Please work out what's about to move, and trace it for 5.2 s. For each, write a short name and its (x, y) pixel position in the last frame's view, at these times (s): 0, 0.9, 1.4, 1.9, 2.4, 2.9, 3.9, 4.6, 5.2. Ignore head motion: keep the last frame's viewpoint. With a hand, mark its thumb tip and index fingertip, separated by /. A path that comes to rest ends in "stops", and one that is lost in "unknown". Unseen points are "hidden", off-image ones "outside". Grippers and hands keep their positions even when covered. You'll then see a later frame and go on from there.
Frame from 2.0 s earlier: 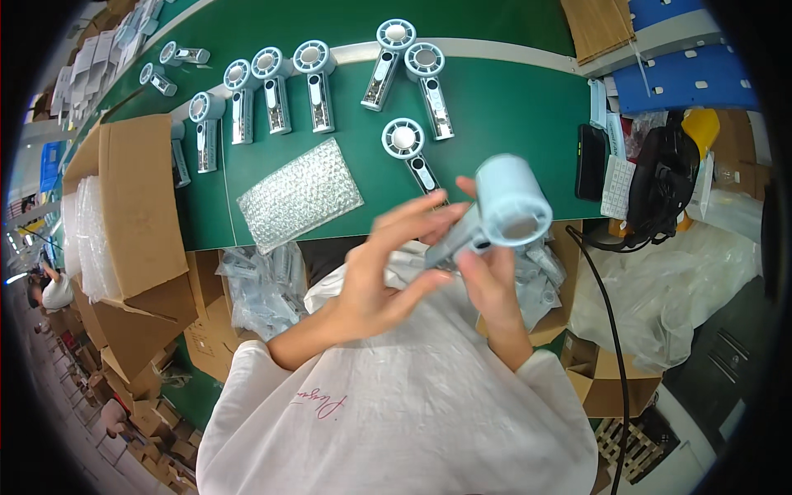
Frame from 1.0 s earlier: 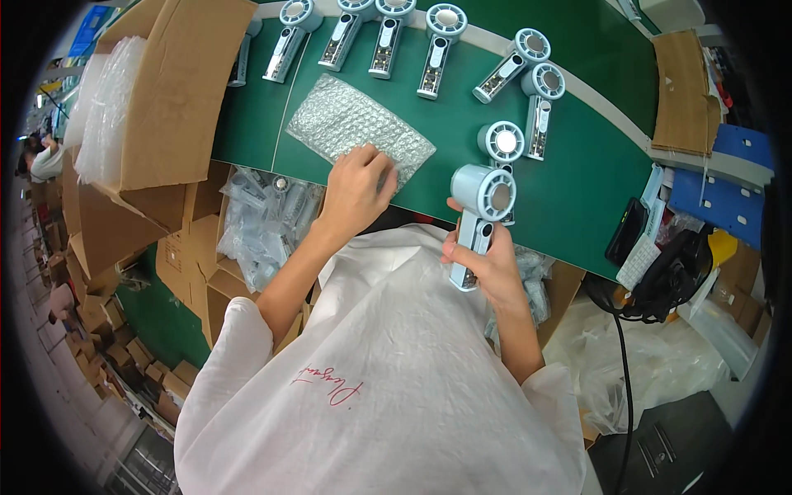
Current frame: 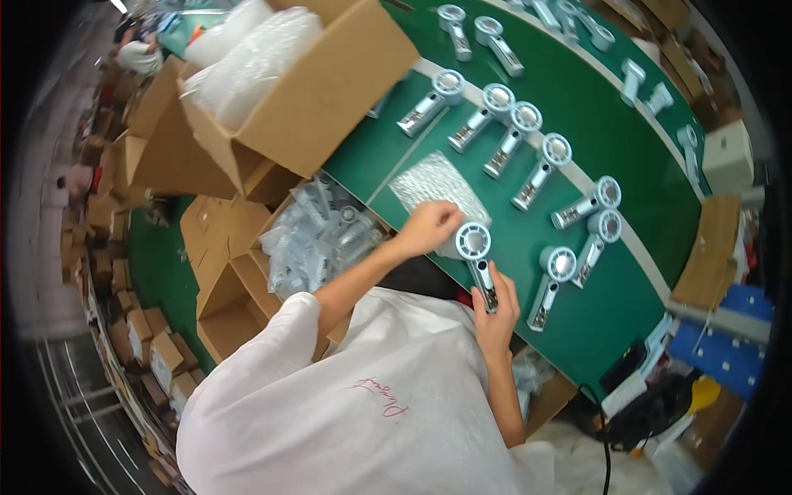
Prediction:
light blue handheld fan: (479, 262) (521, 288) (620, 391) (640, 342) (616, 338) (611, 343) stops
bubble wrap bag: (439, 198) (538, 243) (612, 373) (641, 342) (613, 339) (609, 344) stops
stack of bubble wrap bags: hidden hidden hidden (264, 53) (263, 53) (168, 41) (452, 229) (450, 238) (467, 259)
left hand: (459, 218)/(449, 228) (542, 335)/(531, 330) (477, 181)/(481, 161) (232, 76)/(242, 40) (256, 42)/(284, 6) (184, 13)/(185, 6) (435, 263)/(433, 221) (432, 221)/(472, 201) (451, 252)/(508, 239)
right hand: (476, 294)/(489, 267) (521, 317)/(517, 296) (645, 405)/(647, 386) (648, 354)/(645, 351) (608, 360)/(612, 348) (600, 362)/(605, 352) (496, 275)/(552, 240) (455, 311)/(553, 237) (476, 288)/(535, 227)

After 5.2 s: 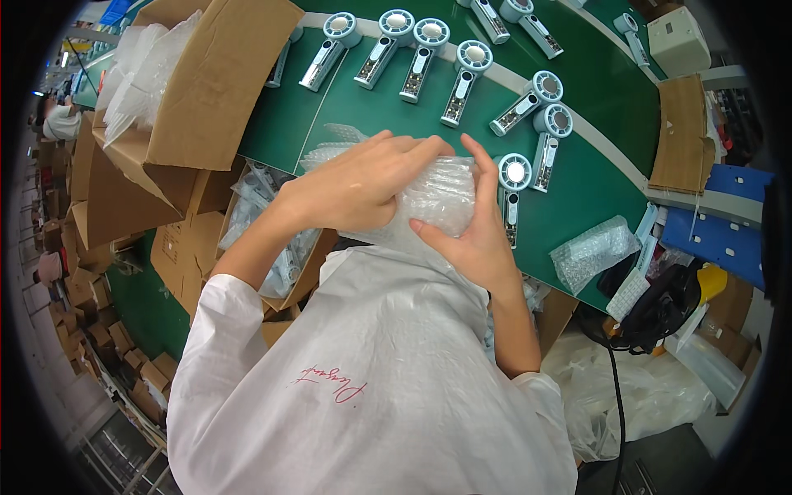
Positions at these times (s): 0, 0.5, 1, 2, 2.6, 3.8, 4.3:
light blue handheld fan: (532, 25) (532, 25) (532, 25) (592, 56) (607, 193) (446, 151) (590, 209)
stack of bubble wrap bags: (402, 196) (390, 146) (381, 170) (378, 149) stops
bubble wrap bag: hidden hidden hidden hidden (399, 146) (398, 91) (561, 171)
left hand: (380, 194)/(438, 161) (370, 151)/(361, 110) (312, 165)/(292, 156) (418, 181)/(411, 177) (404, 170)/(400, 174) (443, 177)/(438, 176) (592, 279)/(593, 276)
right hand: (420, 224)/(465, 140) (432, 214)/(499, 135) (414, 196)/(456, 158) (591, 78)/(601, 79) (564, 260)/(563, 204) (455, 222)/(463, 173) (561, 264)/(575, 225)

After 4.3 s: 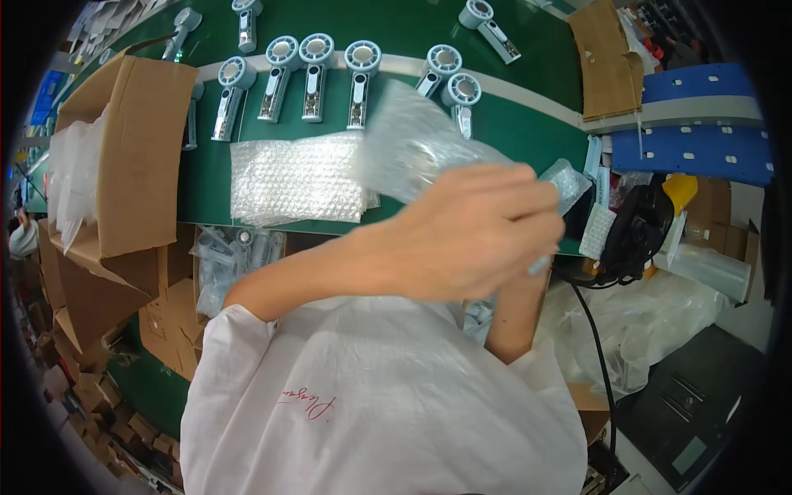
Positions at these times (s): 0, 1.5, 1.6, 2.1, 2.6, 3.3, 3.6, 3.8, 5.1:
light blue handheld fan: (464, 179) (547, 156) (549, 146) (534, 118) stops
light blue handheld fan: (490, 30) (490, 30) (490, 30) (490, 30) (559, 25) (534, 164) (371, 163) (343, 181) (603, 282)
bubble wrap bag: (427, 151) (529, 172) (532, 160) (525, 134) (547, 131) stops
bubble wrap bag: hidden hidden hidden hidden hidden hidden (297, 173) (284, 176) (564, 248)
left hand: (527, 237)/(525, 235) (351, 192)/(331, 180) (347, 188)/(329, 176) (331, 180)/(320, 187) (333, 183)/(324, 189) (330, 182)/(319, 185) (330, 177)/(323, 181) (318, 170)/(315, 180) (547, 178)/(529, 190)
right hand: (501, 230)/(503, 186) (522, 185)/(548, 183) (524, 177)/(549, 165) (517, 117)/(538, 110) (543, 65)/(557, 58) (502, 203)/(476, 207) (405, 210)/(396, 165) (374, 212)/(379, 172) (620, 266)/(586, 276)

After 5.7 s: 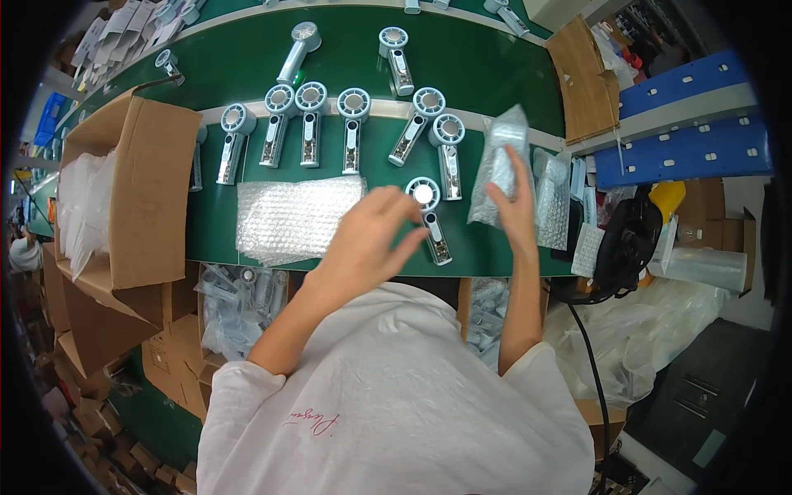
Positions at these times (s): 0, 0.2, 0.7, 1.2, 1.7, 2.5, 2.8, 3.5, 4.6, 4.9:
light blue handheld fan: (396, 59) (396, 59) (396, 59) (441, 45) (425, 166) (347, 242) (345, 249) (384, 220) (543, 160) (549, 168)
light blue handheld fan: (298, 52) (298, 52) (298, 52) (298, 52) (298, 52) (298, 52) (298, 52) (298, 52) (298, 52) (439, 48)
bubble wrap bag: hidden hidden hidden hidden hidden (300, 209) (300, 209) (316, 165) (533, 150) (545, 171)
left hand: (420, 235)/(410, 227) (354, 224)/(337, 216) (337, 234)/(326, 233) (338, 231)/(330, 233) (332, 231)/(326, 235) (319, 220)/(320, 231) (315, 220)/(312, 231) (348, 249)/(349, 255) (546, 215)/(545, 208) (437, 59)/(425, 50)
right hand: (495, 188)/(508, 148) (482, 195)/(483, 163) (451, 90)/(463, 68) (442, 68)/(454, 62) (450, 199)/(464, 162) (374, 259)/(373, 226) (384, 268)/(368, 233) (404, 237)/(384, 219) (527, 213)/(537, 178) (535, 190)/(555, 171)

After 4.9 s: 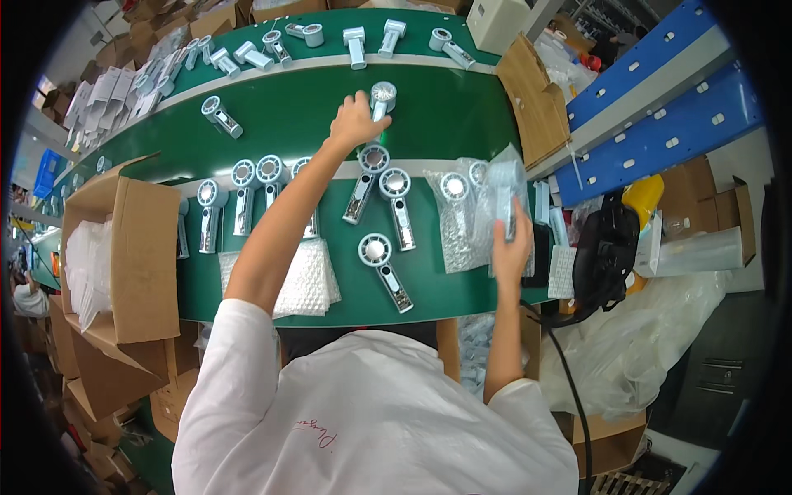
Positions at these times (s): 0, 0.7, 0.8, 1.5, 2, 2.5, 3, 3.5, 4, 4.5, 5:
light blue handheld fan: (381, 104) (375, 128) (374, 193) (373, 258) (365, 253) (369, 267) (364, 273) (366, 272) (317, 284) (304, 286) (342, 268)
bubble wrap bag: hidden hidden hidden hidden hidden hidden hidden (279, 275) (278, 272) (241, 275) (306, 215)
left hand: (385, 114)/(374, 106) (378, 165)/(392, 144) (374, 232)/(389, 204) (319, 286)/(304, 283) (306, 284)/(300, 290) (305, 286)/(301, 291) (307, 284)/(302, 288) (307, 284)/(302, 288) (284, 273)/(287, 279) (288, 274)/(288, 279) (339, 287)/(336, 289)
right hand: (496, 225)/(514, 202) (459, 216)/(432, 211) (430, 218)/(385, 224) (371, 286)/(371, 258) (378, 283)/(387, 248) (370, 296)/(380, 261) (371, 299)/(381, 258) (368, 310)/(364, 278) (329, 307)/(323, 279) (320, 308)/(313, 272) (367, 269)/(347, 270)

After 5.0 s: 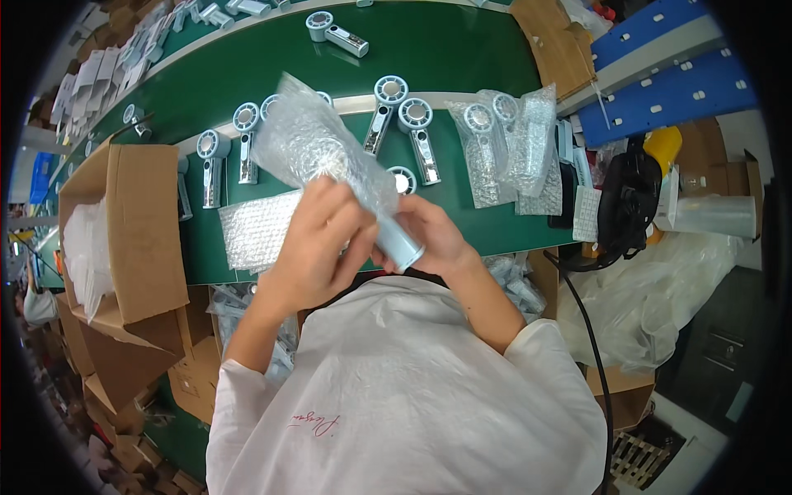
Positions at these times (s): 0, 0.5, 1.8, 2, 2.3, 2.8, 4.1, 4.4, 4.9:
light blue handheld fan: (365, 204) (488, 152) (507, 121) stops
light blue handheld fan: (337, 35) (337, 35) (339, 70) (384, 167) (400, 196) (370, 205) (388, 130) (413, 141) (440, 149)
bubble wrap bag: (322, 148) (488, 155) (499, 130) stops
bubble wrap bag: hidden hidden hidden hidden hidden (283, 227) (420, 152) (462, 151) (470, 151)
left hand: (367, 223)/(365, 224) (500, 131)/(493, 141) (365, 114)/(356, 92) (361, 206)/(357, 193) (323, 230)/(314, 222) (313, 230)/(308, 234) (370, 63)/(373, 89) (433, 70)/(409, 108) (471, 85)/(449, 111)
right hand: (394, 203)/(371, 206) (492, 159)/(475, 167) (437, 176)/(442, 138) (386, 204)/(385, 153) (410, 242)/(366, 218) (355, 246)/(356, 222) (478, 217)/(494, 178) (486, 200)/(504, 178) (516, 180)/(518, 171)

